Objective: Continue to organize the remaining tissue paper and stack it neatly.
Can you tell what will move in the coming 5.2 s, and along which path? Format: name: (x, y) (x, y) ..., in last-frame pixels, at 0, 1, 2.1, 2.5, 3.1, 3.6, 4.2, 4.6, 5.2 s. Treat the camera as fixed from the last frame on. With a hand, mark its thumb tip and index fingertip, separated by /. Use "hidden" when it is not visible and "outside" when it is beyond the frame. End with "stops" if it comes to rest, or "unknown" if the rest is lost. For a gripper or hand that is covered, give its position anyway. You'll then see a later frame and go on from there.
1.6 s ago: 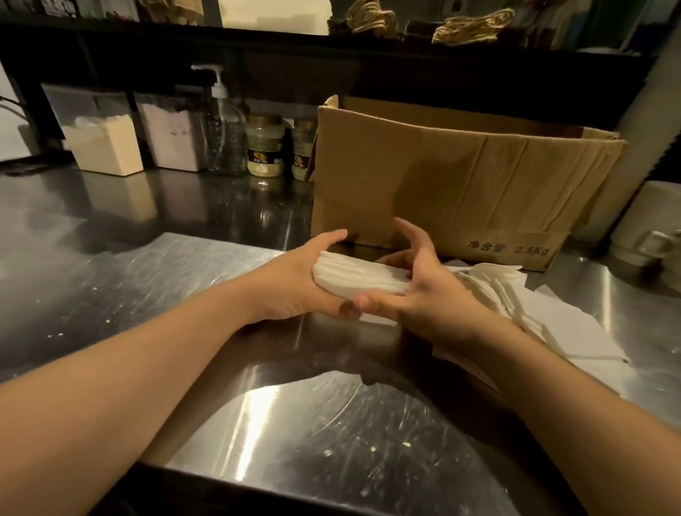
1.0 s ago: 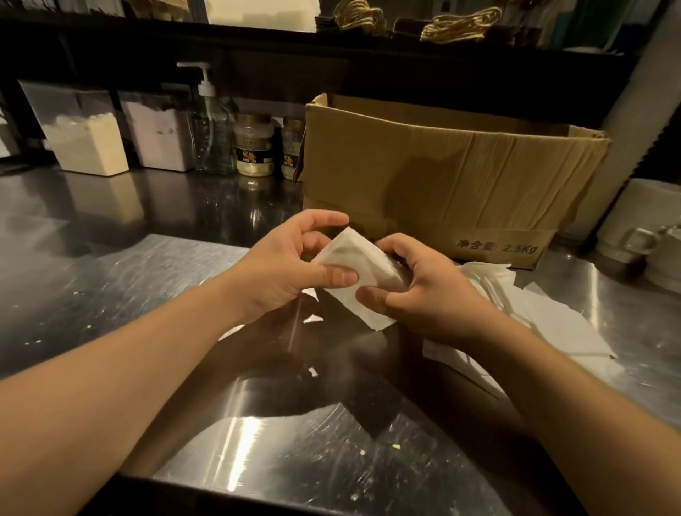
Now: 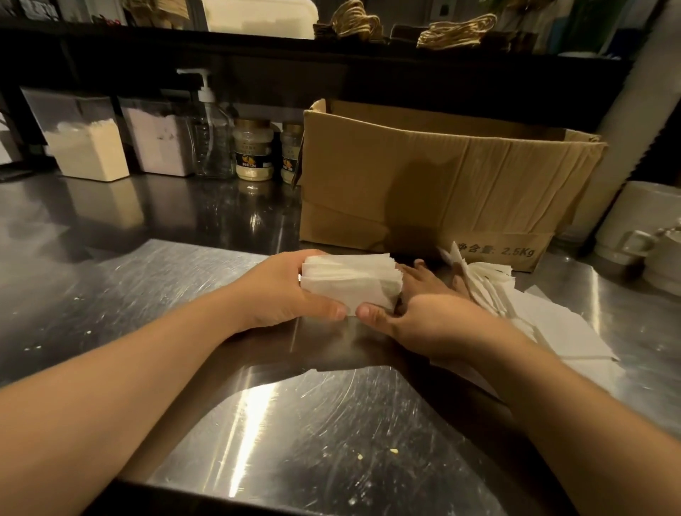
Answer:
thick stack of white tissues: (352, 282) (358, 267) (340, 287) (338, 288) (333, 291) (346, 294) (348, 287) (350, 285) (369, 255)
left hand: (346, 314)/(344, 270) (342, 258)/(356, 242) (360, 291)/(381, 275) (361, 287)/(380, 275) (357, 311)/(378, 279) (346, 325)/(373, 303) (347, 310)/(345, 282) (344, 311)/(346, 277) (357, 302)/(354, 259)
right hand: (354, 302)/(383, 259) (361, 263)/(351, 263) (366, 247)/(366, 225) (362, 252)/(365, 237) (360, 255)/(373, 248) (360, 280)/(357, 256) (360, 293)/(366, 271) (347, 305)/(382, 241) (360, 280)/(369, 234)

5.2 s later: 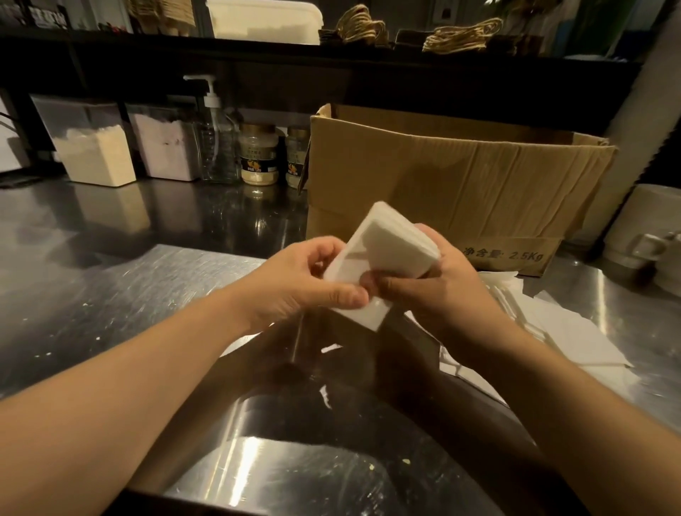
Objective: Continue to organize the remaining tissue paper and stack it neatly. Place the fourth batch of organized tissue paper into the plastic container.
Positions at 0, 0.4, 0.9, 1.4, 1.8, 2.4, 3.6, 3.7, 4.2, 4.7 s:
thick stack of white tissues: (378, 261) (355, 292) (358, 298) (356, 268) (309, 122) outside outside outside (242, 9) outside
left hand: (366, 308)/(362, 265) (350, 313)/(345, 272) (344, 309)/(346, 286) (333, 300)/(341, 269) (303, 165)/(312, 136) outside outside outside outside outside
right hand: (370, 286)/(378, 239) (370, 308)/(380, 286) (368, 316)/(372, 286) (360, 261)/(366, 240) (291, 95)/(298, 71) outside outside outside/(249, 1) outside/(249, 10) (266, 1)/(263, 5)

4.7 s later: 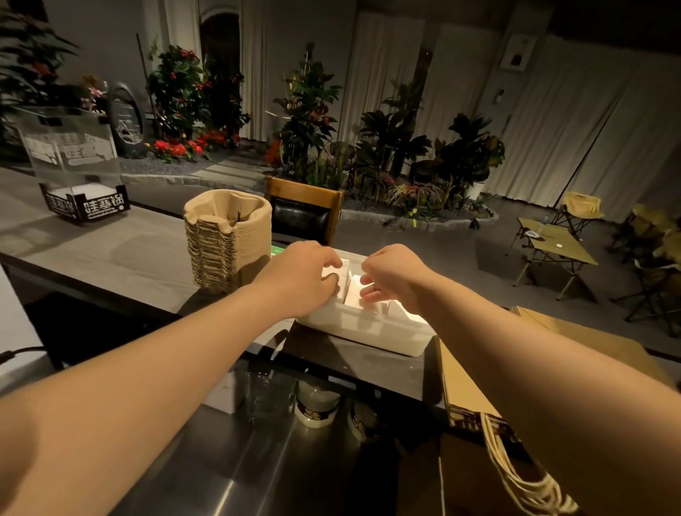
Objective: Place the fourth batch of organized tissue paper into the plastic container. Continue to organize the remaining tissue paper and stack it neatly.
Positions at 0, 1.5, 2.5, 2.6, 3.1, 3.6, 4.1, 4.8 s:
left hand: (338, 274)/(342, 257) outside outside outside outside outside outside outside
right hand: (369, 274)/(364, 277) outside outside outside outside outside outside outside

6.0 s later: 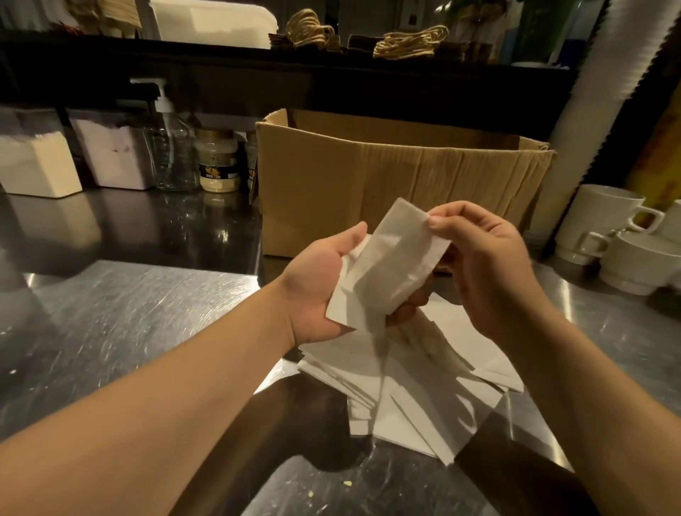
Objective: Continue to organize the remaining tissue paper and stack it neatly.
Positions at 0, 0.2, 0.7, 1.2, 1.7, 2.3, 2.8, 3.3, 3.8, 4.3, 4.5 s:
small stack of folded white tissues: (383, 268) (385, 276) (353, 275) (325, 252) (324, 254) (322, 255) (322, 254) (325, 259) (343, 272) (359, 294) (363, 293)
folded white tissues: hidden hidden hidden (330, 364) (330, 364) (339, 339) (343, 325) (373, 273) (368, 267) hidden hidden
left hand: (369, 226)/(417, 248) (369, 230)/(417, 259) (366, 218)/(404, 249) (324, 201)/(357, 222) (327, 203)/(358, 223) (326, 206)/(356, 226) (324, 205)/(354, 224) (339, 207)/(370, 229) (339, 199)/(397, 240) (379, 251)/(405, 267) (381, 253)/(405, 266)
right hand: (423, 219)/(421, 229) (430, 231)/(410, 230) (409, 237)/(408, 236) (331, 387)/(331, 332) (327, 387)/(323, 336) (332, 340)/(325, 313) (334, 317)/(330, 310) (382, 265)/(374, 266) (379, 263)/(378, 270) (337, 344)/(369, 196) (347, 342)/(361, 201)

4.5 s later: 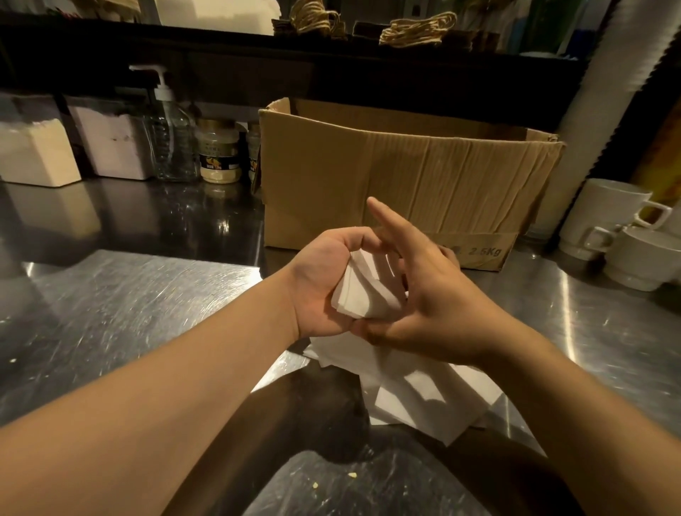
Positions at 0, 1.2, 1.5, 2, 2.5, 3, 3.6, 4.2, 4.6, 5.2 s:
small stack of folded white tissues: (368, 285) (340, 257) (340, 257) (340, 258) (340, 258) (356, 271) (366, 287) (370, 289) (346, 264) (332, 251)
folded white tissue: hidden (435, 327) (437, 320) (445, 319) (436, 282) (409, 292) (379, 289) hidden hidden hidden
left hand: (388, 244)/(411, 258) (347, 210)/(375, 225) (346, 211)/(375, 226) (347, 211)/(375, 226) (347, 213)/(374, 227) (375, 220)/(405, 241) (383, 220)/(427, 250) (396, 230)/(422, 258) (350, 201)/(381, 238) (330, 195)/(360, 217)
right hand: (352, 334)/(368, 191) (410, 328)/(412, 303) (417, 322)/(413, 300) (421, 302)/(413, 298) (427, 278)/(424, 277) (421, 244)/(419, 263) (395, 248)/(395, 242) (398, 241)/(400, 216) (396, 243)/(400, 227) (351, 353)/(365, 324)

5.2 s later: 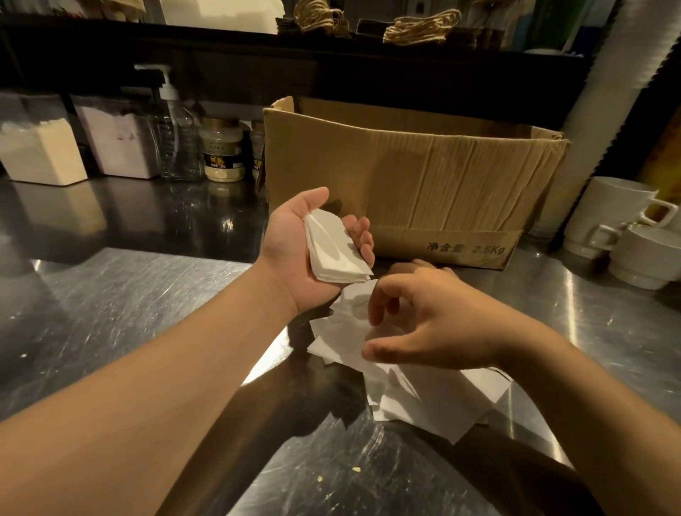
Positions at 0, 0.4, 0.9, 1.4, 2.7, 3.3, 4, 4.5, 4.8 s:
small stack of folded white tissues: (336, 249) (338, 252) (338, 252) (327, 247) (334, 248) (329, 244) (361, 298) (369, 281) (371, 286)
loose bunch of white tissues: (431, 388) (411, 358) (400, 331) (417, 270) (399, 318) (399, 258) (392, 261) (433, 254) hidden
left hand: (335, 193)/(364, 215) (339, 199)/(367, 221) (340, 201)/(364, 221) (338, 192)/(360, 208) (344, 201)/(363, 218) (336, 195)/(359, 214) (378, 208)/(428, 240) (378, 206)/(418, 243) (393, 216)/(423, 248)
right hand: (355, 350)/(369, 321) (369, 372)/(355, 317) (390, 316)/(383, 303) (416, 269)/(399, 265) (391, 282)/(402, 278) (424, 236)/(415, 233) (412, 232)/(410, 228) (419, 239)/(404, 240) (391, 246)/(403, 223)

